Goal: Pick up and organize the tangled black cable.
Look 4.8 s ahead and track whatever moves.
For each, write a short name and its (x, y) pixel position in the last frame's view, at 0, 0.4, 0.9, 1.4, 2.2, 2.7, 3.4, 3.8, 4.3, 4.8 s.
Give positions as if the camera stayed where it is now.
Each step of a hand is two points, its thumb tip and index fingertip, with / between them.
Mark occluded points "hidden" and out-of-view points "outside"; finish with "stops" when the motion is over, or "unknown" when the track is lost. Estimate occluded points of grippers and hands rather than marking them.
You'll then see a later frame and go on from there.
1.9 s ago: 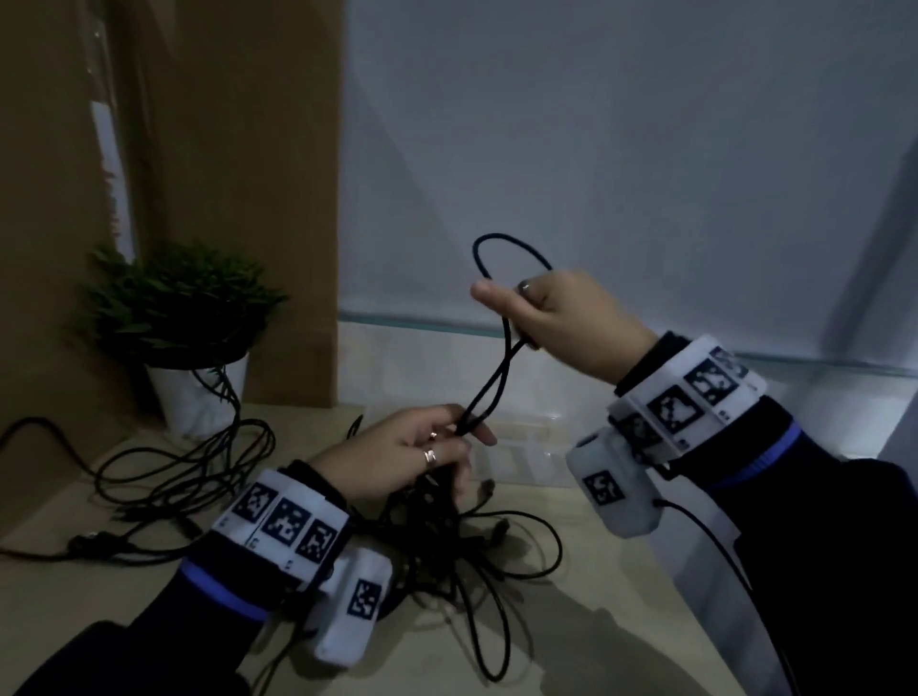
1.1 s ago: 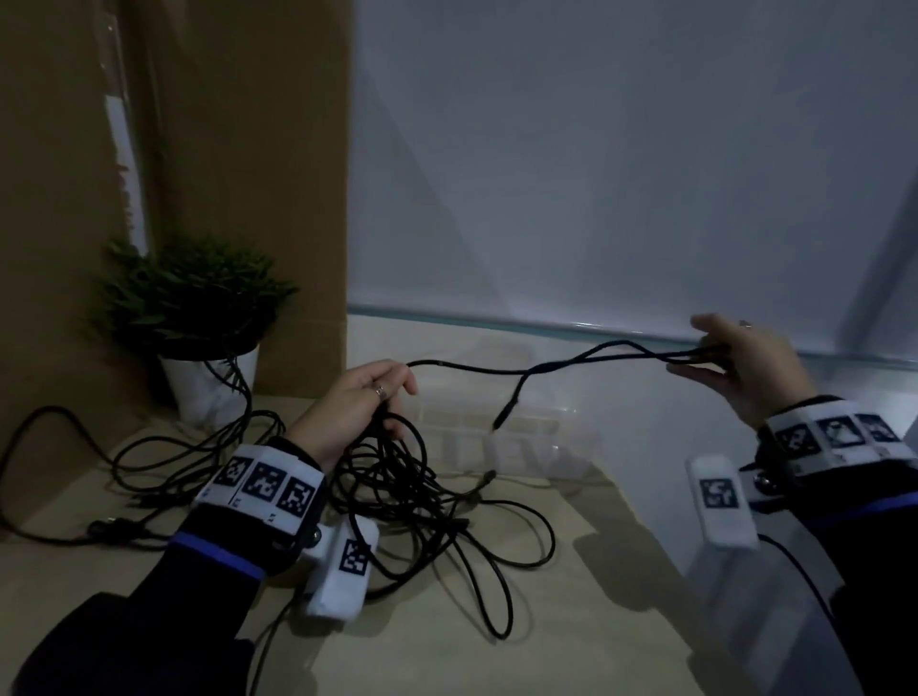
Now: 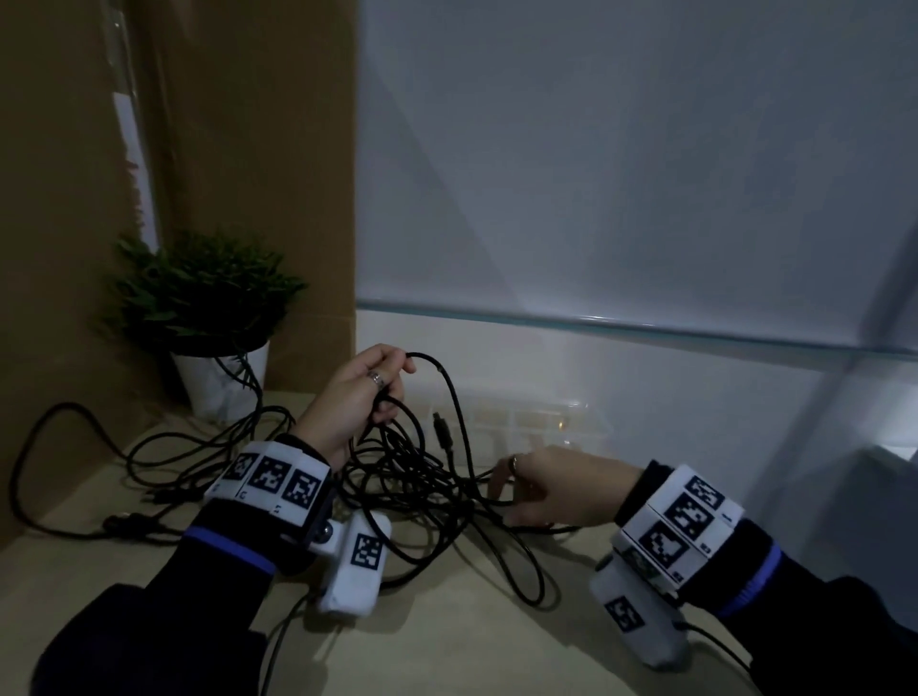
tangled black cable bundle: (419, 485) (414, 485) (416, 490) (443, 456) (467, 500) (486, 494) (424, 470) (414, 467) (407, 475) (397, 477)
left hand: (398, 353)/(411, 372) (385, 348)/(397, 368) (396, 344)/(411, 357) (362, 368)/(375, 354) (455, 445)/(461, 434) (446, 418)/(446, 425) (382, 378)/(381, 375) (361, 370)/(364, 374) (370, 376)/(367, 381) (349, 381)/(344, 375)
right hand: (499, 517)/(487, 489) (619, 368)/(621, 396) (504, 422)/(502, 418) (495, 387)/(485, 408) (523, 360)/(530, 395) (583, 344)/(594, 351) (629, 361)/(658, 344) (668, 390)/(686, 383) (753, 328)/(785, 332) (765, 371)/(814, 379)

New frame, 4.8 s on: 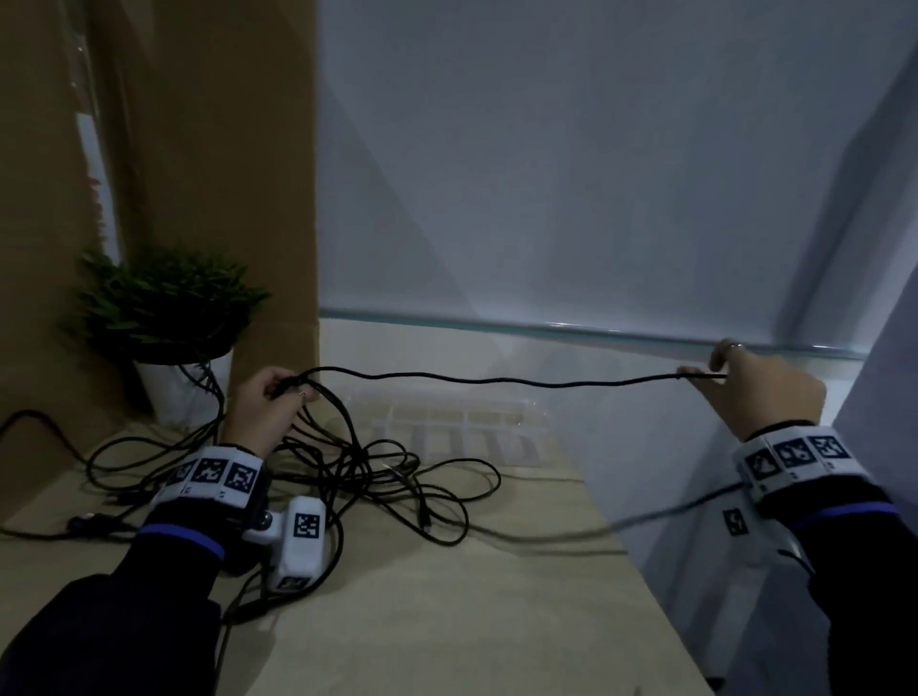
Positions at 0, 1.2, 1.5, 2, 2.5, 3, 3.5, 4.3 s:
tangled black cable bundle: (354, 471) (362, 471) (364, 474) (369, 474) (374, 477) (389, 483) (420, 483) (411, 493)
left hand: (309, 384)/(305, 378) (341, 400)/(339, 372) (340, 403)/(342, 379) (341, 405)/(346, 386) (338, 405)/(343, 388) (371, 422)/(364, 367) (377, 423)/(379, 410) (410, 384)/(414, 397)
right hand: (678, 366)/(718, 372) (479, 589)/(462, 602) (421, 593)/(378, 545) (423, 665)/(391, 650) (518, 425)/(517, 422) (464, 397)/(447, 363) (448, 367)/(439, 383) (407, 406)/(394, 389)

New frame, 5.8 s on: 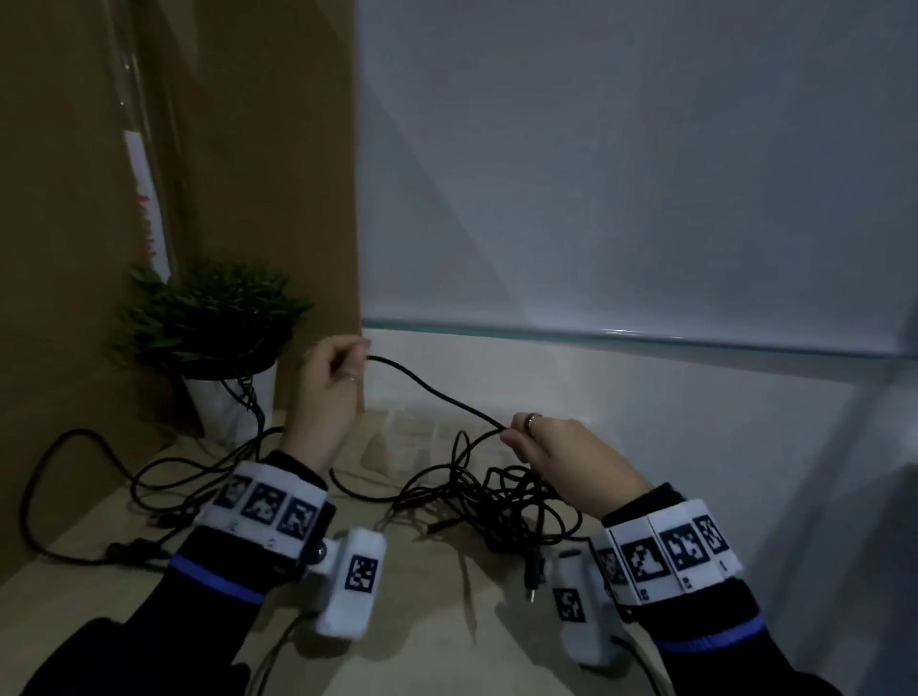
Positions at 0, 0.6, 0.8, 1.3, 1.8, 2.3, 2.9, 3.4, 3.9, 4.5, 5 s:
tangled black cable bundle: (491, 499) (487, 504) (481, 481) (464, 481) (451, 488) (461, 481) (477, 485) (482, 475) (485, 472) (483, 468) (464, 448)
left hand: (365, 338)/(378, 343) (448, 399)/(453, 409) (441, 393)/(441, 408) (438, 401)/(450, 423) (430, 389)/(440, 411) (449, 397)/(455, 414) (453, 405)/(453, 415) (454, 440)/(466, 403) (459, 485)/(474, 450) (437, 425)/(450, 431) (424, 385)/(417, 382)
right hand: (498, 428)/(520, 454) (487, 448)/(496, 449) (480, 428)/(464, 405) (481, 430)/(475, 405) (464, 421)/(470, 412) (466, 420)/(451, 400) (464, 428)/(468, 443) (498, 400)/(482, 410) (520, 384)/(510, 398) (552, 369)/(528, 372) (539, 382)/(534, 391)

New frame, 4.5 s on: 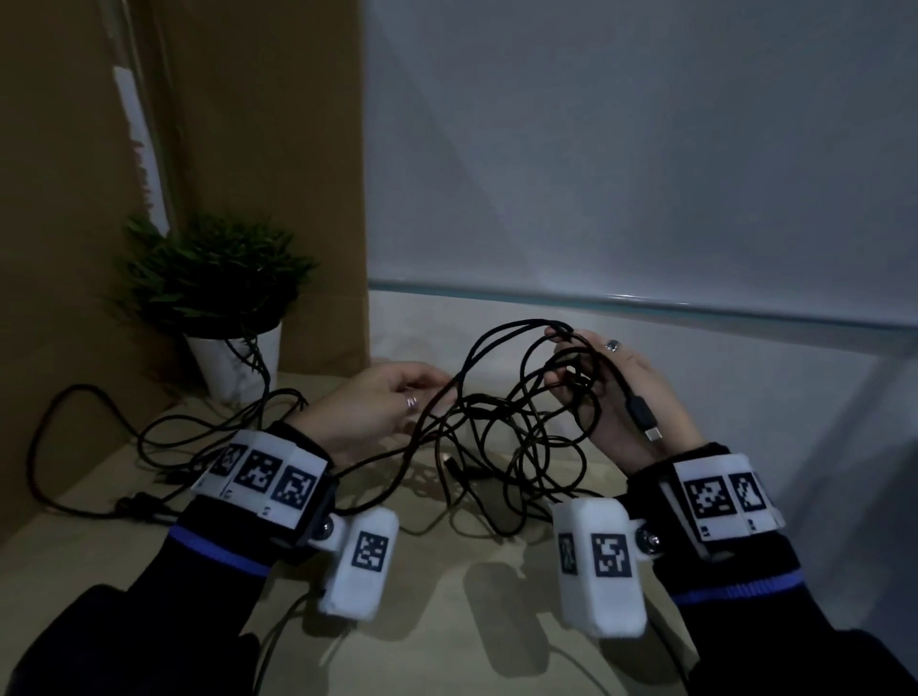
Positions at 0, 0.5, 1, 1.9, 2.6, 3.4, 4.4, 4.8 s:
tangled black cable bundle: (499, 431) (479, 411) (490, 403) (478, 417) (464, 415) (467, 402) (465, 447) (503, 516)
left hand: (451, 387)/(465, 393) (438, 345)/(432, 341) (419, 348)/(416, 364) (424, 334)/(409, 353) (375, 315)/(358, 343) (301, 316)/(296, 340) (372, 269)/(377, 279) (478, 398)/(491, 357)
right hand: (576, 329)/(546, 334) (557, 345)/(553, 353) (552, 351)/(555, 348) (554, 373)/(556, 348) (639, 347)/(650, 322) (787, 333)/(774, 342) (664, 302)/(654, 340) (707, 136)/(674, 187)

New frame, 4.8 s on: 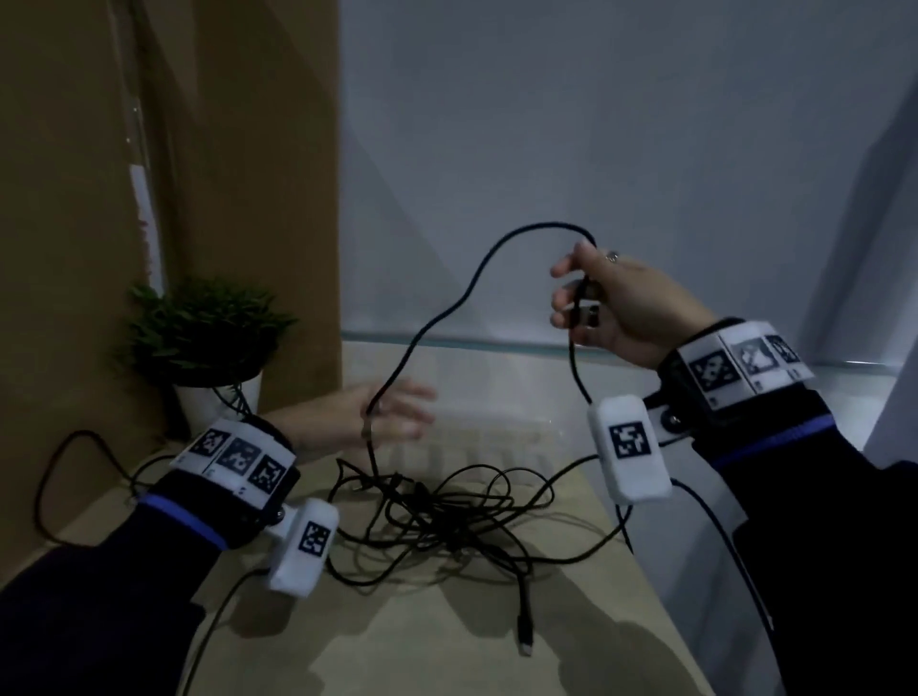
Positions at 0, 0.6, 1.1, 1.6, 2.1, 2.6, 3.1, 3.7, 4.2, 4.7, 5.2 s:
tangled black cable bundle: (448, 519) (472, 519) (495, 528) (500, 522) (467, 534) (453, 538) (453, 531) (468, 534) (452, 482) (502, 455) (503, 454)
left hand: (422, 424)/(439, 395) (442, 285)/(465, 303) (564, 484)/(570, 400) (566, 439)/(570, 423) (446, 355)/(463, 369) (403, 386)/(398, 400) (359, 399)/(349, 381) (431, 533)/(402, 528) (412, 403)/(415, 415) (402, 392)/(410, 416) (356, 369)/(353, 387)
right hand: (579, 238)/(559, 271) (492, 424)/(477, 417) (565, 202)/(542, 231) (609, 196)/(586, 221) (506, 398)/(509, 423) (539, 403)/(536, 379) (484, 522)/(473, 507) (509, 481)/(539, 497) (509, 488)/(505, 498) (566, 418)/(562, 436) (588, 425)/(591, 445)

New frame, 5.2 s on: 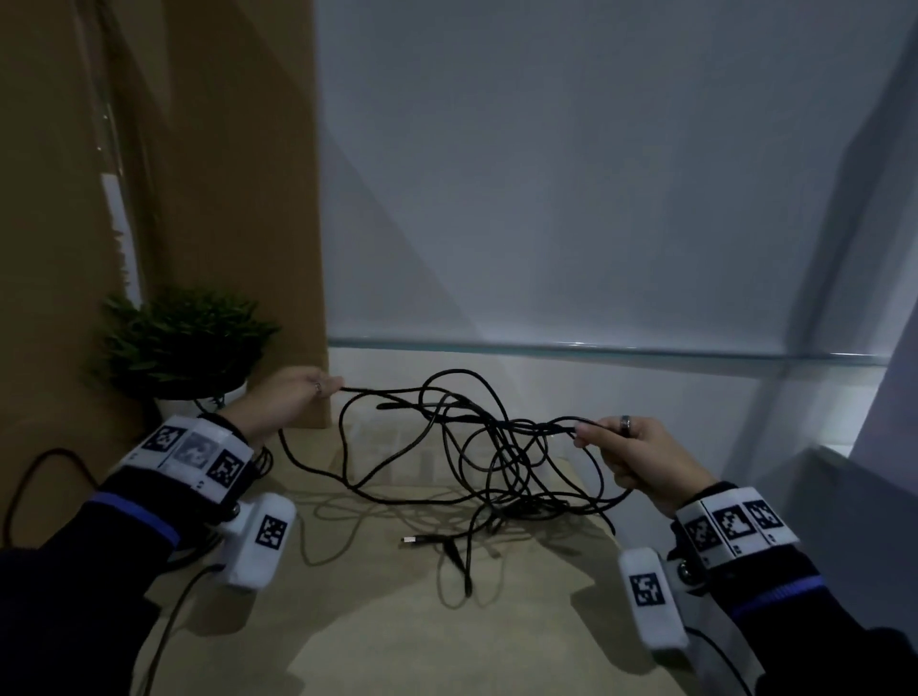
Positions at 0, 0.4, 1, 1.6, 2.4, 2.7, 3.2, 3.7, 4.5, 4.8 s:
tangled black cable bundle: (491, 459) (493, 461) (495, 462) (463, 485) (443, 481) (439, 486) (467, 504) (440, 494) (479, 535) (476, 536)
left hand: (339, 377)/(337, 395) (250, 337)/(258, 348) (405, 404)/(382, 426) (333, 406)/(342, 429) (424, 424)/(422, 423) (436, 450)/(430, 443) (420, 455)/(418, 461) (351, 402)/(351, 416) (169, 322)/(184, 332) (349, 354)/(344, 345)
right hand: (577, 427)/(580, 448) (587, 423)/(588, 447) (588, 413)/(585, 436) (544, 446)/(554, 468) (435, 410)/(440, 407) (405, 410)/(410, 411) (588, 253)/(596, 270) (695, 392)/(688, 400) (481, 472)/(502, 495) (463, 433)/(482, 461)

